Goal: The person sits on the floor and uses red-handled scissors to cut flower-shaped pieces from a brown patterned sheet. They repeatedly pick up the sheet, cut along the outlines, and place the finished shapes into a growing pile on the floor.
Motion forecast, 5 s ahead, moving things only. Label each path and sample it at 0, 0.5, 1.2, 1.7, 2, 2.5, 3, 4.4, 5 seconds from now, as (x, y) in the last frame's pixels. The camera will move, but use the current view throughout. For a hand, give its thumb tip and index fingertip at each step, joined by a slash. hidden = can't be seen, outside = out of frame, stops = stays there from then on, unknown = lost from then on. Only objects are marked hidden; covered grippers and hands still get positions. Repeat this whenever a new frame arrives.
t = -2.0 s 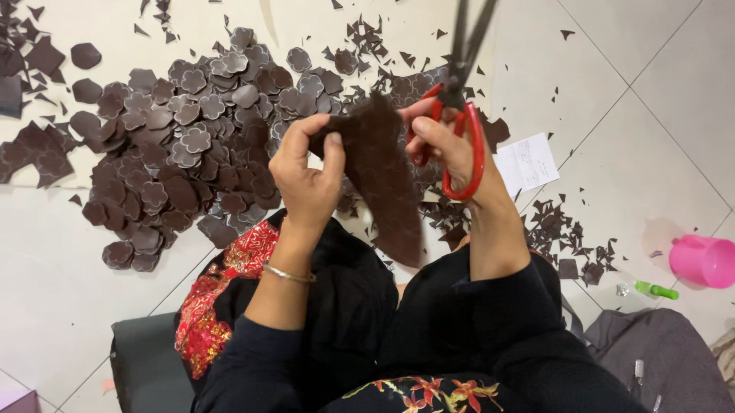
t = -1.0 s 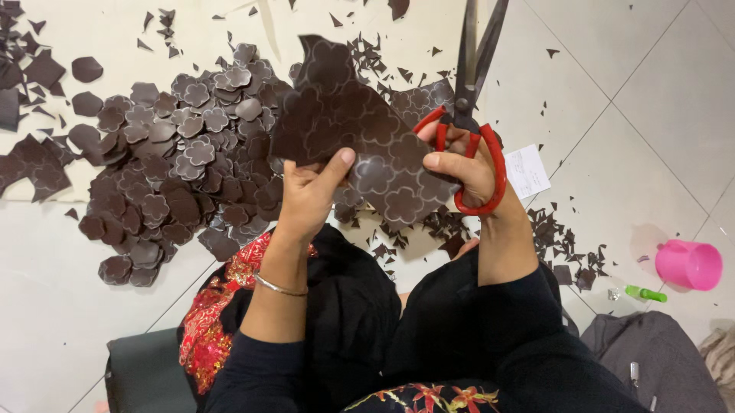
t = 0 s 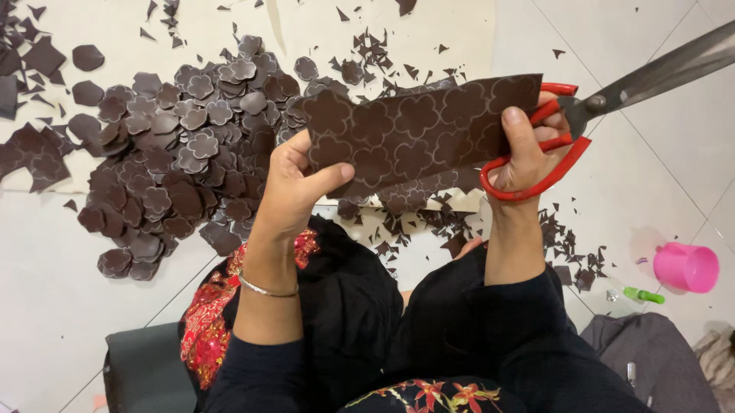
red-handled scissors: (581, 110) (586, 119) (371, 159) (356, 174) (358, 172) (362, 176) (367, 179) (371, 179) (375, 171)
brown flower-patterned sheet: (419, 133) (413, 138) (275, 67) (315, 72) (316, 73) (318, 75) (320, 80) (321, 97) (323, 99)
left hand: (348, 172)/(349, 140) (353, 166)/(358, 163) (268, 119)/(261, 102) (293, 130)/(302, 127) (296, 133)/(309, 132) (296, 136)/(304, 136) (299, 140)/(305, 135) (311, 149)/(313, 143) (323, 149)/(328, 146)
right hand: (515, 113)/(522, 96) (510, 121)/(511, 107) (370, 192)/(360, 177) (365, 218)/(340, 183) (374, 219)/(346, 190) (387, 225)/(358, 198) (394, 229)/(369, 206) (401, 225)/(377, 209) (398, 213)/(372, 201)

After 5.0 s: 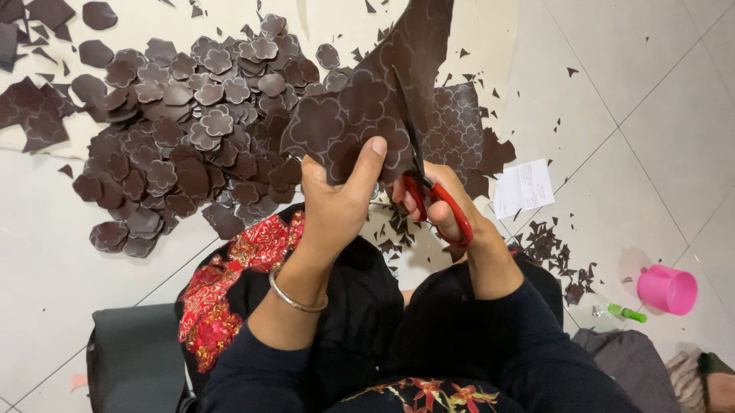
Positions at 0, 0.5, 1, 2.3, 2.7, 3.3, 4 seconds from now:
red-handled scissors: (420, 170) (422, 169) (422, 169) (436, 173) (441, 167) (445, 167) (518, 108)
brown flower-patterned sheet: (385, 92) (387, 94) (376, 94) (384, 102) (373, 99) (389, 101) (310, 130)
smaller brown flower-patterned piece: hidden hidden hidden hidden hidden (359, 147) (379, 184)
left hand: (377, 142)/(382, 140) (379, 146)/(381, 138) (380, 147)/(386, 146) (398, 157)/(408, 165) (392, 157)/(399, 151) (398, 161)/(401, 117) (396, 196)/(387, 155)
right hand: (450, 214)/(405, 199) (459, 213)/(415, 201) (454, 214)/(420, 202) (486, 205)/(430, 203) (491, 200)/(442, 201) (502, 197)/(435, 201) (556, 113)/(479, 139)

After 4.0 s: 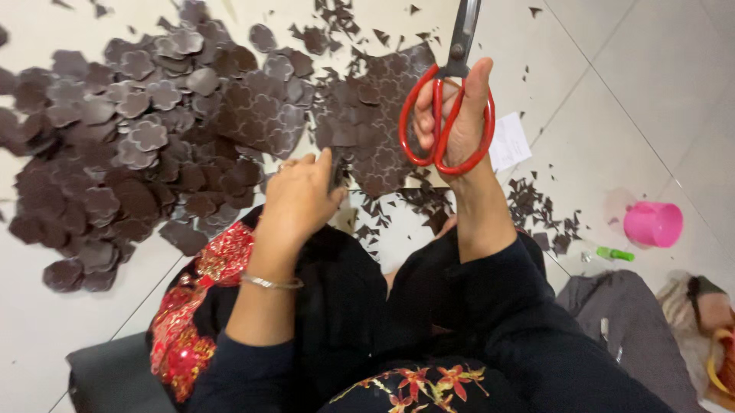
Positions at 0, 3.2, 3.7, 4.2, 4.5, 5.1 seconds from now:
red-handled scissors: (455, 71) (590, 341) (537, 294) (453, 146) (401, 94) (442, 126)
smaller brown flower-patterned piece: (335, 172) (342, 155) stops
right hand: (494, 71)/(422, 112) (576, 325)/(562, 342) (510, 296)/(496, 300) (431, 161)/(445, 156) (390, 99)/(407, 91) (403, 155)/(416, 144)

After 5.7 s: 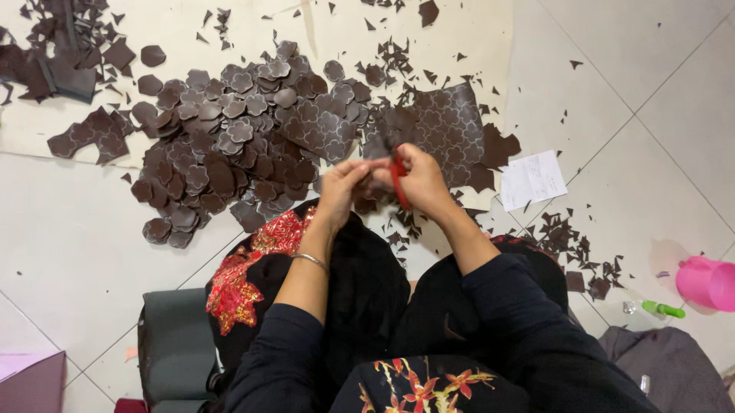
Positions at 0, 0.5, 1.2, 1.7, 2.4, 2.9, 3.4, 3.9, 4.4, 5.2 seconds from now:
red-handled scissors: (395, 163) (463, 122) (437, 127) (413, 127) (423, 119) (430, 115) (420, 119) (390, 138) (396, 133) (346, 177)
brown flower-patterned sheet: (319, 131) (319, 131) (383, 114) (375, 146) (364, 139) (379, 156) (356, 129) (373, 121) (352, 128) (309, 104)
left hand: (365, 151)/(375, 150) (352, 163)/(339, 130) (407, 193)/(409, 163) (342, 150)/(350, 145) (327, 163)/(323, 129) (346, 173)/(351, 155) (328, 156)/(322, 131) (351, 165)/(338, 131) (328, 147)/(325, 133) (300, 133)/(286, 122)
right hand: (375, 170)/(386, 162) (450, 115)/(433, 135) (403, 140)/(416, 125) (392, 145)/(405, 138) (392, 133)/(406, 129) (400, 133)/(408, 129) (400, 125)/(397, 134) (367, 159)/(376, 150) (375, 144)/(379, 142) (330, 189)/(337, 184)

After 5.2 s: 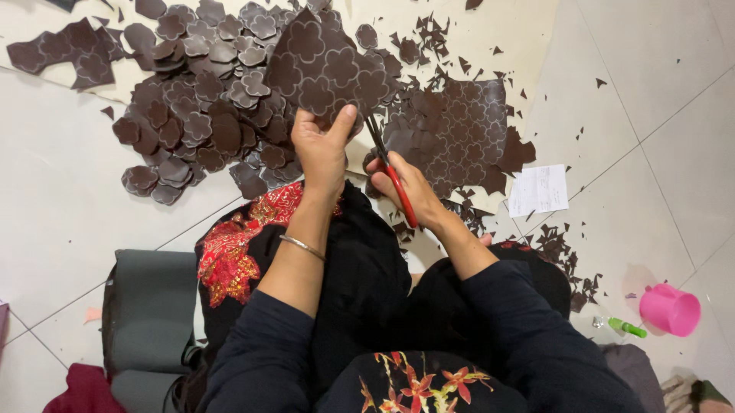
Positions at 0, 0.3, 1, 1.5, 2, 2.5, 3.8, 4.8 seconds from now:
red-handled scissors: (387, 165) (387, 159) (387, 155) (386, 152) (390, 151) (395, 150) (390, 161) (387, 157)
brown flower-patterned sheet: (326, 71) (333, 76) (336, 79) (331, 77) (332, 79) (336, 75) (348, 90) (350, 86)
left hand: (350, 108)/(335, 93) (359, 114)/(342, 96) (363, 115)/(345, 100) (361, 115)/(343, 100) (361, 115)/(344, 101) (359, 114)/(344, 95) (360, 130)/(348, 99) (357, 120)/(348, 95)
right hand: (372, 176)/(372, 170) (373, 173)/(371, 167) (392, 171)/(376, 173) (391, 170)/(381, 174) (395, 170)/(386, 174) (401, 170)/(399, 173) (402, 180)/(396, 189) (399, 168)/(395, 187)

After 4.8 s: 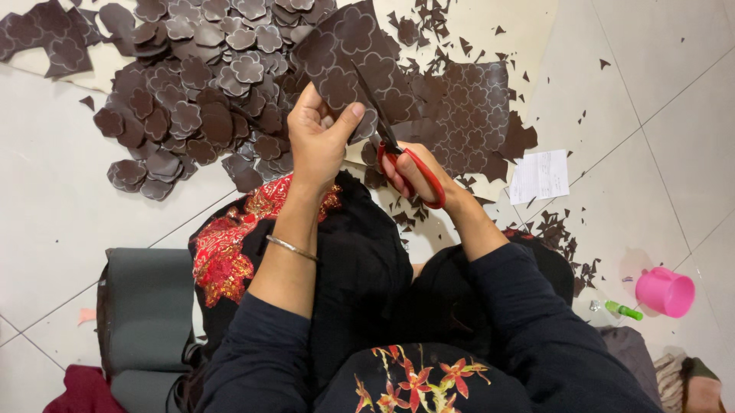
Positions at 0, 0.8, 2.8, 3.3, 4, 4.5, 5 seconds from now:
red-handled scissors: (390, 145) (386, 140) (409, 240) (406, 180) (388, 146) stops
brown flower-patterned sheet: (351, 69) (348, 66) (413, 155) (373, 92) (363, 79) stops
left hand: (359, 105)/(349, 78) (359, 103)/(349, 81) (404, 160)/(394, 149) (370, 101)/(353, 98) (360, 94)/(354, 74) stops
right hand: (404, 156)/(399, 176) (396, 155)/(393, 174) (394, 241)/(381, 228) (385, 169)/(375, 176) (399, 146)/(385, 175) (401, 156)/(389, 178) (401, 154)/(397, 175)

